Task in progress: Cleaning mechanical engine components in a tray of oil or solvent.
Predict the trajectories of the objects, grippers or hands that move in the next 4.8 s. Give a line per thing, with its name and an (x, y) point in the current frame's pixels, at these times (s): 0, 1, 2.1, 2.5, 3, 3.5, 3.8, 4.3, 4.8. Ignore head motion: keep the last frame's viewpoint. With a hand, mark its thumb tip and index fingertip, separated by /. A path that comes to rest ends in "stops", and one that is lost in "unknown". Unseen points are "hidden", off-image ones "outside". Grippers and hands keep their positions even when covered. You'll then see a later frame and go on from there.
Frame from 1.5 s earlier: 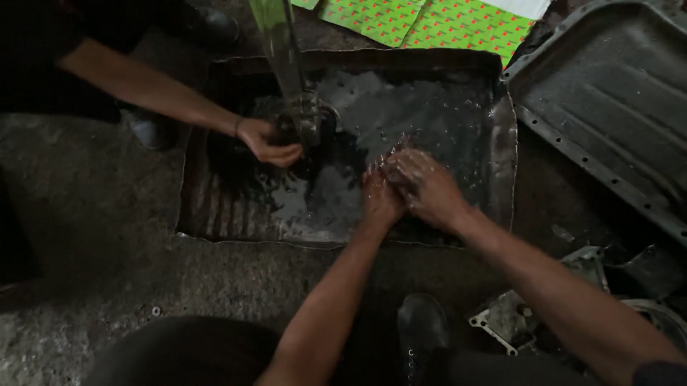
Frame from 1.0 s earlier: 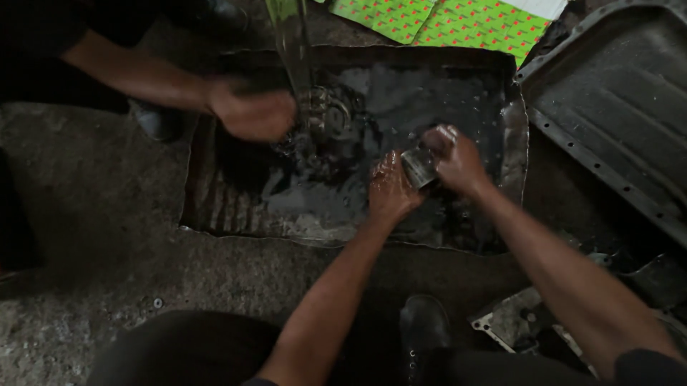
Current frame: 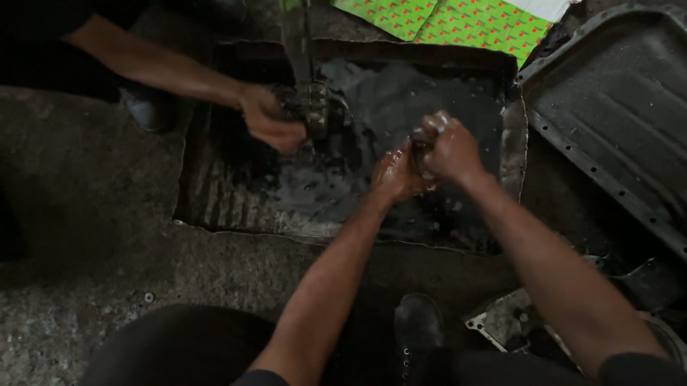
small square metal cover: (421, 161) (417, 173) (427, 160) (420, 163) (423, 169) (430, 170) (424, 186) stops
maroon cleaning rag: (424, 137) (449, 147) (431, 182) (438, 172) (425, 129) (449, 130) (439, 132) stops
left hand: (436, 186)/(420, 146) (413, 206)/(385, 151) (427, 190)/(403, 138) (432, 196)/(399, 142) (435, 197)/(399, 150) (428, 205)/(400, 153) (384, 131)/(388, 134) (436, 119)/(447, 130) (449, 136)/(447, 126)
right hand: (429, 148)/(423, 124) (447, 171)/(443, 141) (430, 199)/(435, 168) (426, 189)/(433, 158) (413, 135)/(419, 122) (440, 142)/(449, 117) (441, 135)/(438, 120) (443, 156)/(434, 145) (439, 171)/(422, 145)

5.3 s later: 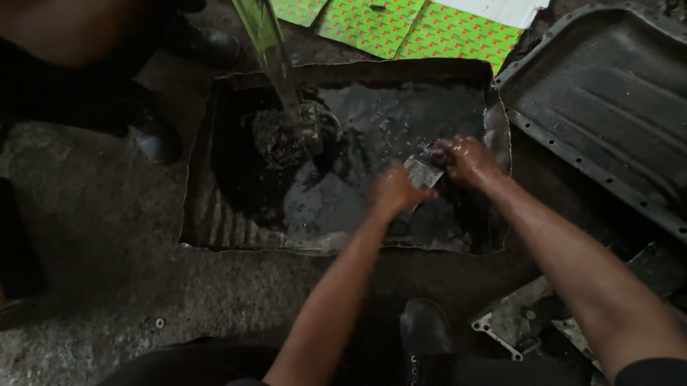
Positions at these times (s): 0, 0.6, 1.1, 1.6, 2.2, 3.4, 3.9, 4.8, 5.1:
small square metal cover: (422, 176) (410, 174) (413, 162) (416, 162) (404, 159) (401, 169) (401, 181) (400, 194) (409, 175)
maroon cleaning rag: (438, 155) (430, 168) (440, 172) (442, 175) (436, 163) (434, 183) (438, 193) (416, 165) (427, 157)
left hand: (434, 194)/(397, 163) (424, 203)/(389, 159) (410, 188)/(397, 154) (414, 190)/(396, 151) (417, 190)/(387, 153) (420, 187)/(378, 150) (420, 183)/(385, 159) (418, 193)/(404, 167) (406, 207)/(393, 157)
right hand: (451, 172)/(438, 142) (425, 188)/(430, 147) (424, 173)/(436, 164) (428, 178)/(436, 172) (422, 172)/(441, 149) (439, 197)/(434, 171) (436, 199)/(434, 181) (411, 168)/(409, 151) (431, 157)/(427, 148)

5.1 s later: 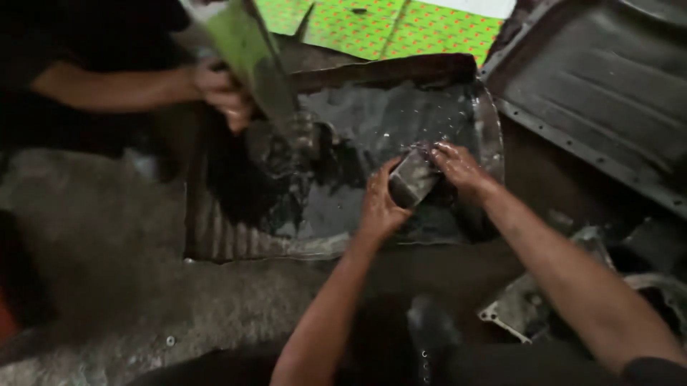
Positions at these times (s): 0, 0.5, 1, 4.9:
small square metal cover: (413, 178) (421, 172) (420, 192) hidden
maroon cleaning rag: (434, 157) (447, 153) (434, 157) hidden
left hand: (414, 207)/(399, 160) (432, 190)/(419, 152) (426, 208)/(408, 170) outside
right hand: (438, 157)/(434, 148) (443, 160)/(436, 150) (433, 161)/(439, 143) (390, 234)/(368, 230)

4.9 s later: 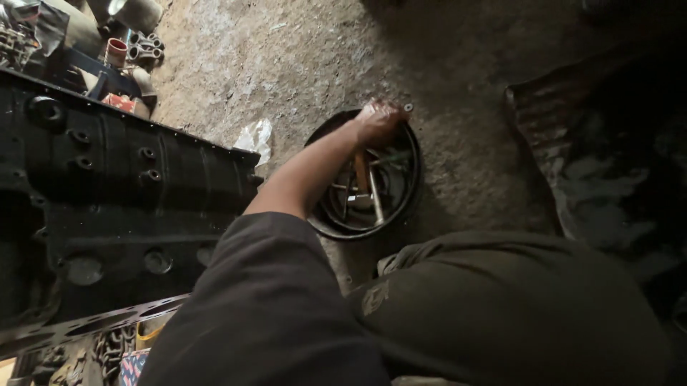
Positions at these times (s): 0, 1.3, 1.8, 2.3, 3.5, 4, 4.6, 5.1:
right hand: (656, 357)/(646, 322) outside outside outside outside outside outside outside

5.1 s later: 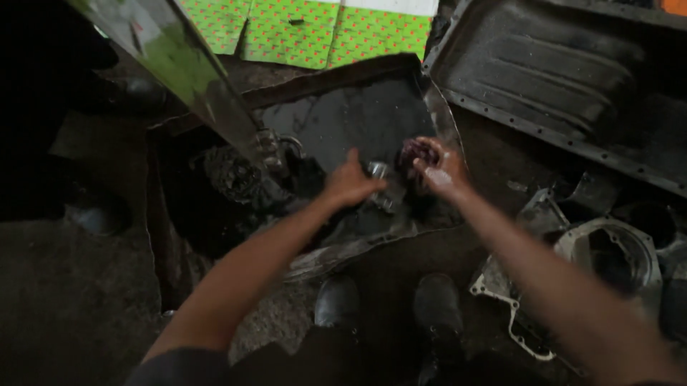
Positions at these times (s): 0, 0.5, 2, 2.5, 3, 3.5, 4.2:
small square metal cover: (381, 183) (360, 165) (364, 174) (362, 177) (364, 175) (365, 175) (371, 173)
maroon cleaning rag: (415, 158) (383, 137) (380, 155) (361, 172) (358, 173) (357, 176) (407, 143)
left hand: (384, 186)/(347, 149) (354, 191)/(349, 147) (365, 204)/(347, 149) stops
right hand: (414, 163)/(415, 141) (383, 176)/(376, 148) (388, 163)/(390, 143) (361, 190)/(370, 164) (367, 190)/(360, 175) (373, 189)/(364, 176) (418, 137)/(411, 130)

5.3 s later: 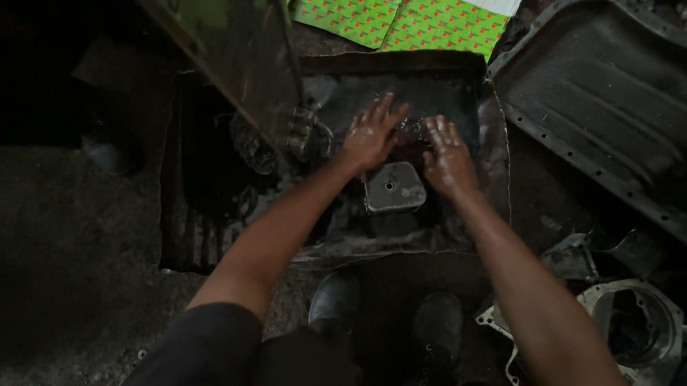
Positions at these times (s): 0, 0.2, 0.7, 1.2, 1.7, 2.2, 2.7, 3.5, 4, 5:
maroon cleaning rag: (409, 139) (409, 139) (409, 139) (400, 139) (451, 117) (417, 169) (393, 174) (417, 183) (401, 190) (394, 186)
left hand: (395, 140)/(398, 103) (392, 158)/(403, 125) (379, 154)/(405, 126) (385, 128)/(398, 115) (429, 115)/(442, 92) (407, 159)/(419, 145) (392, 212)/(377, 149) (392, 214)/(382, 157) (394, 214)/(380, 158) (393, 215)/(381, 163)
right hand: (428, 151)/(435, 117) (416, 160)/(418, 124) (423, 168)/(421, 142) (446, 140)/(445, 126) (450, 133)/(426, 133) (443, 131)/(411, 136) (392, 186)/(403, 152) (422, 185)/(417, 161) (400, 193)/(399, 173) (406, 196)/(395, 170)

